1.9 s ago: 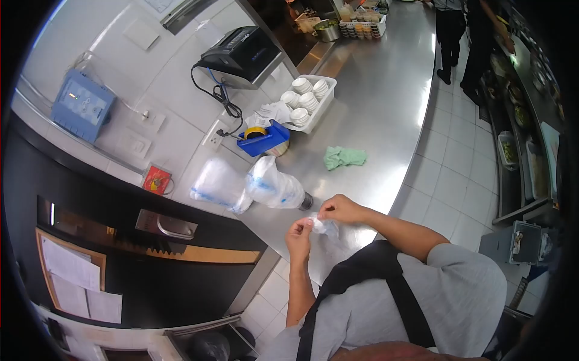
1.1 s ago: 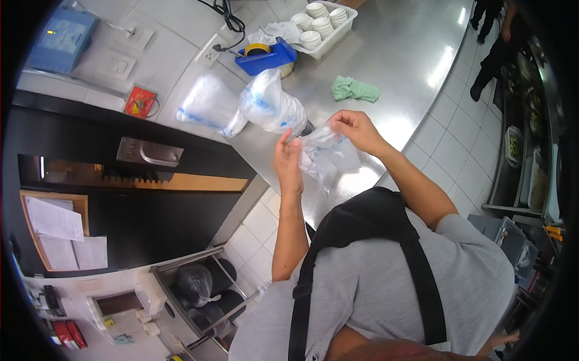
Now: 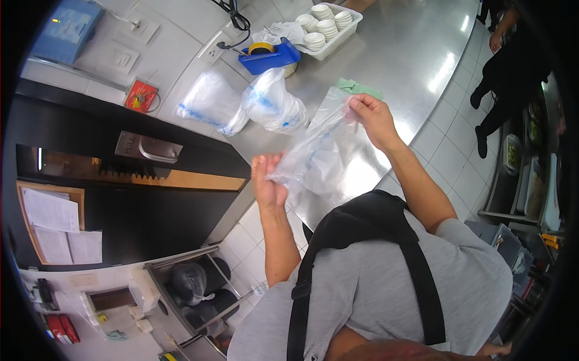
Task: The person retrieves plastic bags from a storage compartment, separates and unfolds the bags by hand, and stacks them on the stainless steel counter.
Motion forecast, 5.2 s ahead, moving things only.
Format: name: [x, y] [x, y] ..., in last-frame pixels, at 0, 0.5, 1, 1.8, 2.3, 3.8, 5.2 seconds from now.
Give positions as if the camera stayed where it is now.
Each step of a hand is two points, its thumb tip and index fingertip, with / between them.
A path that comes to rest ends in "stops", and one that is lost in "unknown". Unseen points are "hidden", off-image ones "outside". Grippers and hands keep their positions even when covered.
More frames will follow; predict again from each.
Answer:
clear plastic bag with blue print: [315, 149] [326, 158] [315, 161] [272, 103] [265, 81] [287, 112] [284, 112]
clear plastic bag with blue print: hidden hidden hidden [290, 150] [275, 147] [288, 151] [329, 179]
left hand: [260, 158]/[266, 164] [318, 132]/[314, 124] [289, 143]/[295, 152] [253, 119]/[258, 119] [253, 117]/[241, 112] [287, 108]/[261, 94] [308, 175]/[306, 172]
right hand: [351, 102]/[347, 101] [328, 121]/[331, 124] [320, 113]/[322, 122] [281, 94]/[279, 91] [279, 126]/[281, 100] [295, 81]/[283, 82] [335, 152]/[331, 154]

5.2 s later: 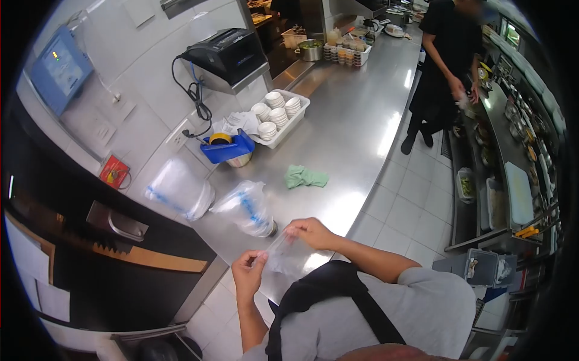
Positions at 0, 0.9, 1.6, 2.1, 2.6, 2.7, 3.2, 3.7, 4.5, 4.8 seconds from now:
clear plastic bag with blue print: [285, 257] [282, 249] [284, 235] [268, 230] [286, 239] [285, 236] [280, 243] [277, 244] [273, 258] [282, 254]
left hand: [266, 256]/[264, 253] [254, 245]/[246, 224] [248, 245]/[253, 244] [230, 244]/[236, 251] [276, 233]/[269, 222] [272, 229]/[270, 224] [266, 239]/[269, 240] [259, 240]/[262, 235] [247, 249]/[250, 256] [267, 252]/[268, 250]
right hand: [288, 234]/[285, 236] [291, 206]/[288, 213] [306, 189]/[309, 199] [299, 214]/[298, 211] [280, 228]/[283, 229] [281, 227]/[285, 228] [282, 215]/[284, 217] [279, 228]/[282, 227] [280, 238]/[283, 239] [277, 216]/[280, 222]

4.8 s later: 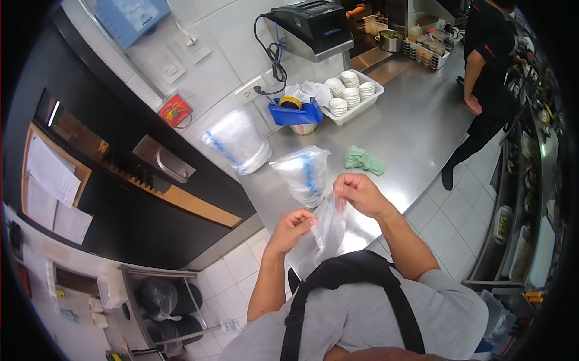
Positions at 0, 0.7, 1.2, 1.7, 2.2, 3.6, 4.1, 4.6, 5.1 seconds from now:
clear plastic bag with blue print: [328, 227] [297, 181] [298, 179] [272, 173] [270, 167] [272, 176] [286, 179] [295, 177] [285, 183]
dark bottle covered with stacked plastic bags: [307, 180] [307, 180] [307, 180] [280, 185] [274, 188] [277, 188] [307, 192] [313, 194] [293, 192]
left hand: [314, 222]/[314, 220] [282, 174]/[282, 168] [310, 186]/[297, 171] [301, 192]/[271, 173] [290, 192]/[276, 174] [284, 178]/[269, 173] [303, 182]/[266, 161] [305, 192]/[285, 175] [303, 205]/[280, 178]
right hand: [337, 189]/[338, 195] [311, 154]/[314, 160] [302, 179]/[292, 150] [316, 171]/[314, 162] [297, 175]/[295, 174] [280, 176]/[279, 180] [290, 206]/[286, 182] [302, 195]/[302, 153] [294, 198]/[291, 173]

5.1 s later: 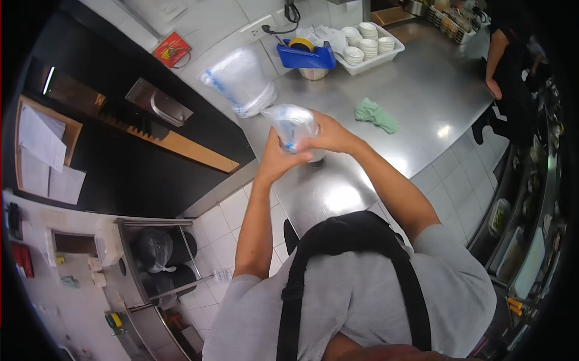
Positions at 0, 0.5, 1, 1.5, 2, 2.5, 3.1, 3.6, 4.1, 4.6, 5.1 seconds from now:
clear plastic bag with blue print: [292, 126] [293, 116] [293, 122] [302, 124] [330, 84] [330, 84] hidden hidden hidden hidden hidden
dark bottle covered with stacked plastic bags: [300, 138] [300, 141] [300, 131] [305, 132] [330, 99] stops
wide upright stack of opened plastic bags: [240, 81] [240, 81] [240, 81] [240, 81] [240, 81] [245, 85] [272, 106] [270, 116] stops
clear plastic storage bin: hidden hidden hidden hidden hidden hidden hidden [373, 170] [368, 164] [379, 188] [373, 171]
left hand: [309, 154]/[286, 122] [274, 110]/[281, 102] [299, 150]/[305, 144] [326, 159]/[312, 147] [342, 161]/[330, 142] [232, 86]/[217, 66] [264, 104]/[255, 89] [389, 175]/[393, 155] [393, 170]/[398, 152] [391, 170]/[396, 153] [389, 190]/[387, 181]
right hand: [300, 145]/[298, 117] [280, 113]/[284, 106] [307, 161]/[316, 139] [370, 172]/[368, 167] [375, 171]/[373, 168] [369, 268]/[367, 270] [363, 265]/[363, 270] [367, 186]/[364, 186] [374, 168]/[369, 170] [401, 191]/[387, 193] [381, 179]/[371, 180]

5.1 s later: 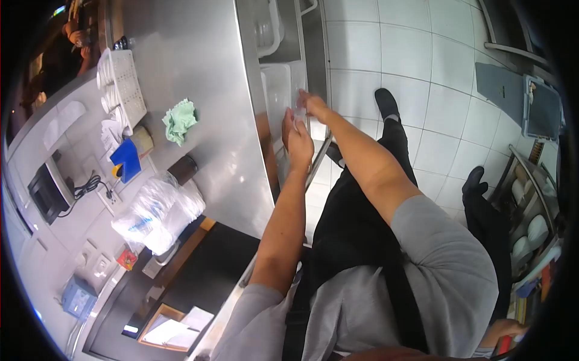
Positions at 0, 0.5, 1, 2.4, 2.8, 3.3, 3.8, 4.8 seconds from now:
dark bottle covered with stacked plastic bags: [149, 203] [149, 203] [149, 203] [149, 203] [149, 203] [151, 190] hidden hidden
clear plastic storage bin: [280, 99] [324, 105] [319, 104] hidden hidden hidden hidden hidden
flat pack of plastic bags: hidden [327, 98] [332, 98] [324, 180] [247, 196] stops
left hand: [301, 119]/[290, 109] [317, 113]/[307, 97] [315, 109]/[317, 101] [258, 263]/[257, 223] [177, 239]/[170, 235] [151, 217]/[136, 208] unknown
right hand: [300, 89]/[298, 97] [359, 95]/[355, 102] [338, 109]/[340, 91] [348, 205]/[318, 193] [201, 205]/[166, 171] [179, 212]/[149, 183] unknown

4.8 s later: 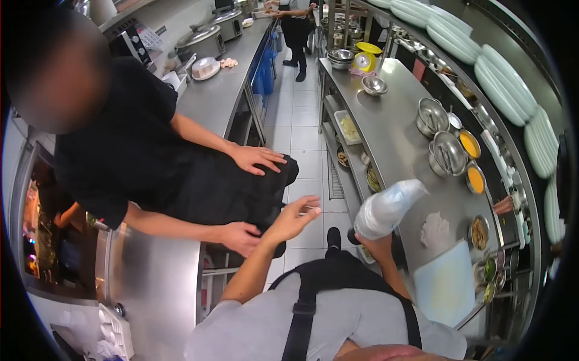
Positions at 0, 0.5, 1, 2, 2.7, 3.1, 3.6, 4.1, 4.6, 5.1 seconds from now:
dark bottle covered with stacked plastic bags: [385, 212] [328, 103] [290, 96] [270, 137] [256, 145] [251, 149] hidden hidden hidden hidden
yellow-labelled bottle covered with plastic bags: hidden hidden hidden hidden hidden [248, 173] [254, 174] [257, 174] [260, 177] [246, 181]
left hand: [318, 211]/[318, 199] [292, 149]/[287, 146] [263, 117]/[255, 117] [248, 161]/[243, 167] [237, 162]/[230, 165] [256, 166]/[250, 172] [266, 168]/[262, 170] [271, 168]/[265, 172] [271, 174]/[266, 172] [267, 174]/[261, 178]
right hand: [358, 236]/[367, 219] [318, 125]/[320, 113] [289, 112]/[291, 106] [283, 139]/[276, 134] [268, 145]/[262, 141] [260, 149]/[254, 146] [240, 165]/[236, 160] [241, 159]/[240, 158] [248, 167]/[246, 165] [253, 164]/[251, 165]

